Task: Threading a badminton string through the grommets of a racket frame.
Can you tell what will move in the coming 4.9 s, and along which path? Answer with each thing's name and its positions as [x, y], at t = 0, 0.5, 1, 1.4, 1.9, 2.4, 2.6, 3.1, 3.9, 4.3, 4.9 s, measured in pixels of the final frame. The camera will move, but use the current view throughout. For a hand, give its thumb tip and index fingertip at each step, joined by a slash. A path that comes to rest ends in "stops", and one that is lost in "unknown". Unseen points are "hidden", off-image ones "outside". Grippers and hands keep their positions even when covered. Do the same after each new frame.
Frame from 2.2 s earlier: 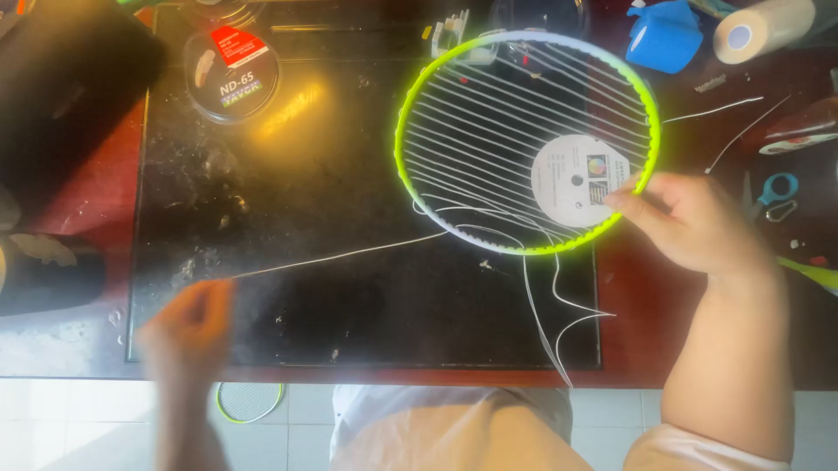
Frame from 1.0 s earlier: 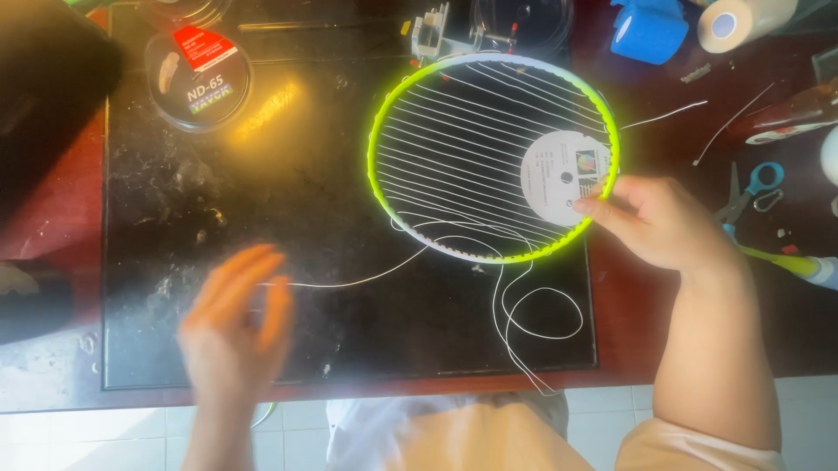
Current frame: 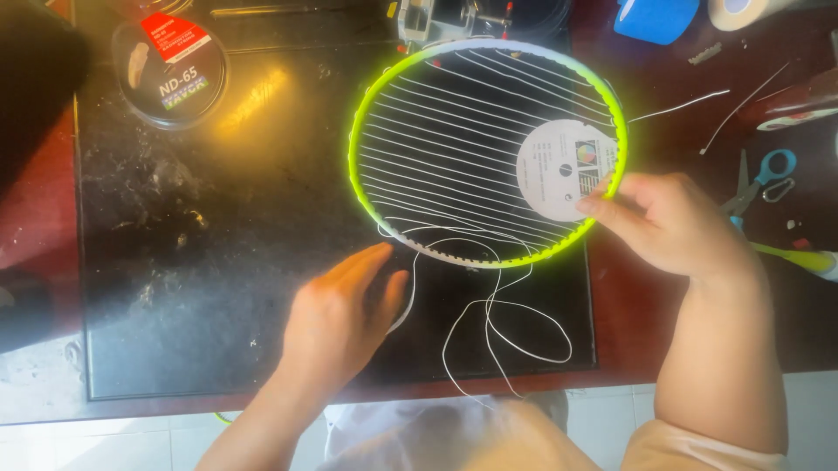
neon yellow badminton racket: [488, 153] [511, 137] [501, 143] [505, 143] [494, 146] [497, 146] [499, 145] [495, 146] [510, 141] [504, 142] [498, 144]
white badminton string: [418, 254] [422, 240] [429, 237] [419, 240] [415, 274] [415, 245] [359, 269] [416, 249] [353, 309] [426, 304] [406, 294]
left hand: [400, 278]/[387, 251] [203, 252]/[202, 271] [422, 259]/[416, 236] [232, 258]/[222, 283] [378, 368]/[416, 286] [310, 285]/[305, 278] [92, 395]/[81, 406] [427, 255]/[427, 243] [143, 310]/[82, 315] [382, 336]/[390, 287] [398, 244]/[393, 265]
right hand: [585, 210]/[579, 193] [603, 202]/[602, 189] [596, 208]/[592, 191] [598, 205]/[595, 193] [584, 204]/[579, 191] [590, 205]/[588, 189] [593, 210]/[593, 195] [590, 206]/[585, 192] [598, 201]/[595, 192] [592, 199]/[589, 192] [595, 194]/[591, 185]

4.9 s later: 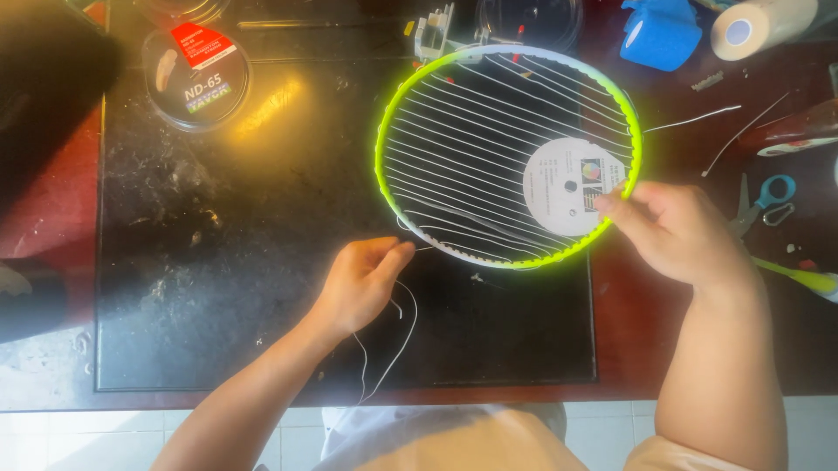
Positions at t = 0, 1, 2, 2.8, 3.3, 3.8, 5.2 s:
white badminton string: [414, 298] [380, 254] [426, 262] [374, 306] [372, 307] [378, 324] [410, 315]
left hand: [408, 249]/[402, 270] [369, 235]/[345, 261] [410, 274]/[418, 268] [393, 238]/[408, 277] [401, 255]/[413, 262] [409, 254]/[413, 242] [418, 251]/[382, 256]
right hand: [601, 206]/[598, 197] [597, 218]/[588, 208] [589, 214]/[582, 207] [590, 213]/[585, 208] [597, 208]/[592, 200] [613, 211]/[607, 201] [611, 214]/[603, 202]

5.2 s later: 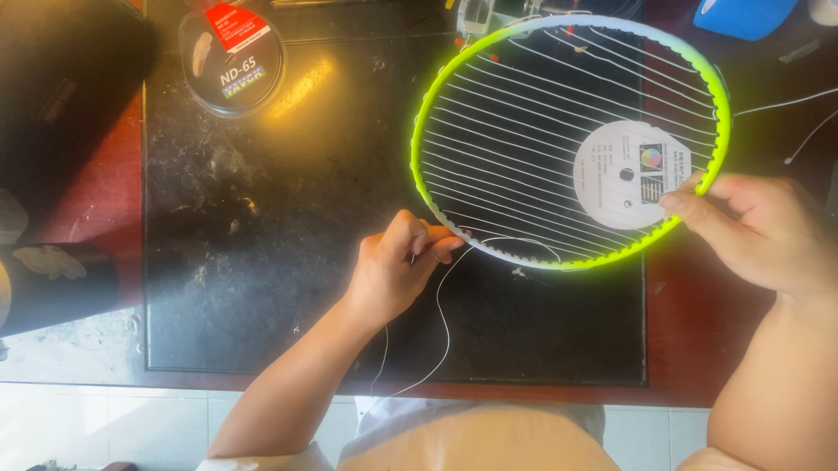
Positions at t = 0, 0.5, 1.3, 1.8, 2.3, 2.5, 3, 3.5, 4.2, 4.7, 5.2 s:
neon yellow badminton racket: [570, 143] [563, 149] [544, 171] [532, 158] [518, 156] [510, 143] [501, 145] [503, 147] [505, 153] [502, 147] [486, 152]
white badminton string: [441, 307] [442, 310] [449, 318] [438, 316] [433, 318] [475, 315] [476, 317] [474, 320] [476, 324] [449, 321] [444, 323]
left hand: [452, 242]/[414, 246] [451, 241]/[421, 236] [460, 265]/[456, 265] [465, 244]/[463, 242] [475, 244]/[474, 235] [474, 243]/[474, 237] [468, 245]/[466, 241] [470, 252]/[463, 253] [470, 260]/[462, 256] [468, 248]/[470, 233] [460, 241]/[446, 223]
right hand: [672, 206]/[663, 191] [667, 212]/[656, 197] [642, 224]/[644, 209] [632, 212]/[630, 196] [617, 212]/[654, 193] [575, 228]/[631, 174] [484, 262]/[472, 241] [487, 266]/[483, 260] [492, 265]/[496, 266] [559, 269]/[567, 264] [573, 266]/[576, 267]

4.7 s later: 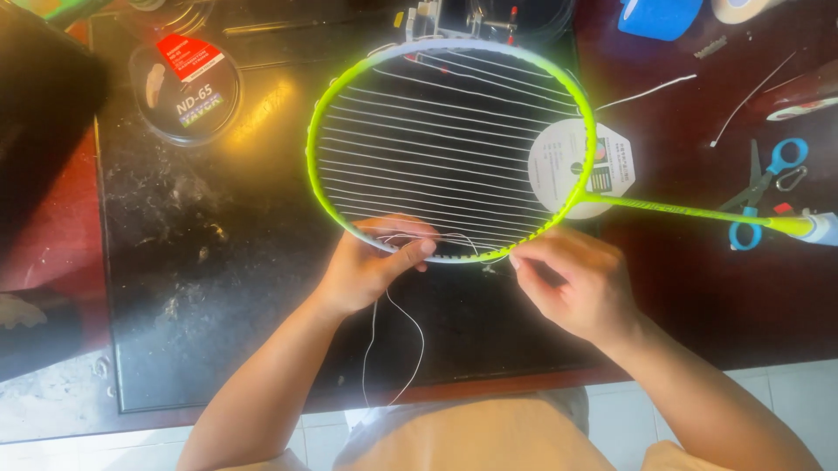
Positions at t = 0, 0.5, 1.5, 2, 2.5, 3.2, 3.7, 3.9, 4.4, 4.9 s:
neon yellow badminton racket: [452, 150] [438, 157] [437, 175] stops
white badminton string: [416, 322] [413, 325] [407, 345] stops
left hand: [429, 249]/[431, 235] [421, 244]/[408, 228] [474, 265]/[475, 253] [464, 267]/[469, 254] [465, 263]/[472, 248] [471, 265]/[482, 249] [480, 257]/[482, 248] [479, 255]/[480, 248] [482, 255]/[481, 247] [487, 258]/[487, 256]
right hand: [515, 261]/[521, 255] [529, 257]/[532, 257] [517, 260]/[516, 249] [522, 258]/[522, 245] [520, 262]/[521, 249] [520, 253]/[533, 239] [521, 245]/[540, 235] stops

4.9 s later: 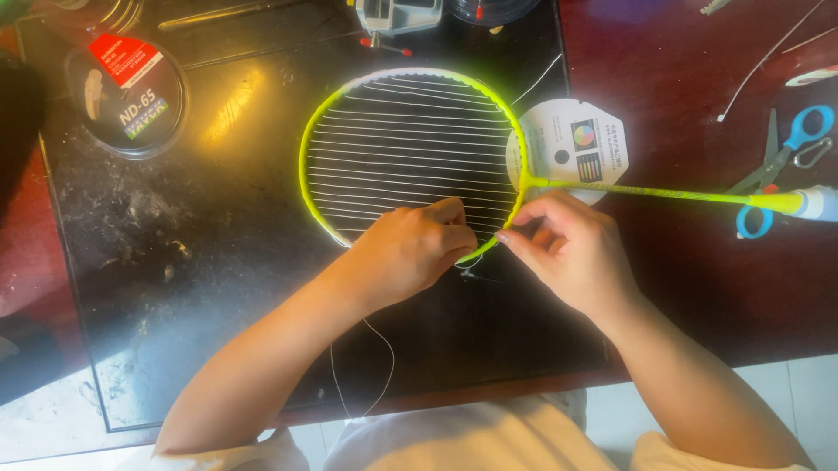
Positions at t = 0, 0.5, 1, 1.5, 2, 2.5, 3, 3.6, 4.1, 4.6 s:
neon yellow badminton racket: [414, 166] [418, 171] [422, 168] [433, 174] [417, 171] [415, 191] [386, 178] [378, 176] [374, 176] [368, 172]
white badminton string: [390, 347] [394, 346] [399, 349] [539, 290] [430, 293] [452, 266] [446, 266] [438, 266] [467, 252] hidden
left hand: [467, 254]/[467, 251] [468, 257]/[467, 244] [468, 271]/[474, 247] [466, 283]/[467, 267] [342, 86]/[335, 82] [332, 109]/[325, 105] [282, 95]/[278, 94] [261, 88]/[257, 97] stops
right hand: [503, 238]/[522, 226] [490, 269]/[501, 256] [504, 275]/[514, 270] outside [479, 280]/[500, 271] [540, 288]/[551, 284] unknown

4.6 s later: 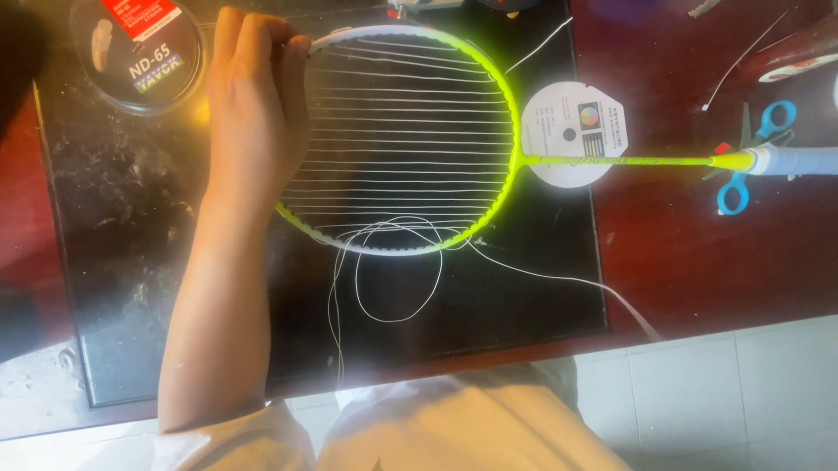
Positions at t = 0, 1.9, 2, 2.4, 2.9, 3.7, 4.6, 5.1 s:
neon yellow badminton racket: [390, 140] hidden [384, 137] [384, 137] [395, 132] [394, 110] [382, 105] [383, 111]
white badminton string: hidden [431, 265] [437, 258] [480, 229] [430, 259] [479, 215] [429, 198] [476, 224]

